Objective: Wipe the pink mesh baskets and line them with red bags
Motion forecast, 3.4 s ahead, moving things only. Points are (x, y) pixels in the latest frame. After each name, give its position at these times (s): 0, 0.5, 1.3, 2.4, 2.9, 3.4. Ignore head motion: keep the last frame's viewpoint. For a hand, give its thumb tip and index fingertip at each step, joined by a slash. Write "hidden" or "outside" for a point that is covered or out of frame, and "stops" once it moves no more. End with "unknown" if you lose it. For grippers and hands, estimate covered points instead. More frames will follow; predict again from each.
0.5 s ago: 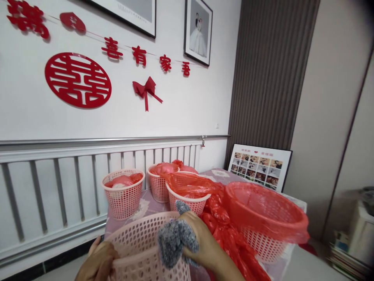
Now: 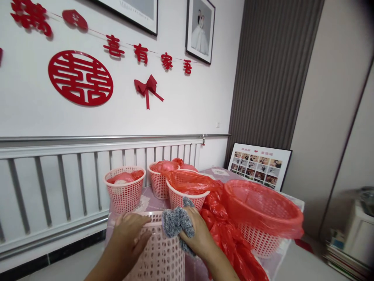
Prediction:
empty pink mesh basket: (155, 254) (156, 254) (142, 257) (133, 254) (137, 264) (134, 253)
gray cleaning cloth: (178, 223) (161, 228) (164, 230) (160, 228) (137, 231) (153, 219)
left hand: (144, 228)/(148, 222) (148, 227)/(153, 229) (131, 231)/(135, 218) (90, 216)/(101, 221) (123, 233)/(123, 236) (111, 224)/(112, 232)
right hand: (181, 228)/(177, 219) (164, 232)/(160, 222) (165, 236)/(165, 229) (162, 233)/(163, 226) (138, 230)/(143, 228) (156, 224)/(157, 218)

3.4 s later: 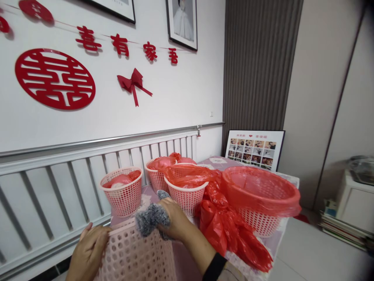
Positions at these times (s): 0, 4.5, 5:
gray cleaning cloth: (152, 219) (143, 245) (143, 249)
right hand: (155, 223)/(155, 217) (149, 249)/(149, 231) unknown

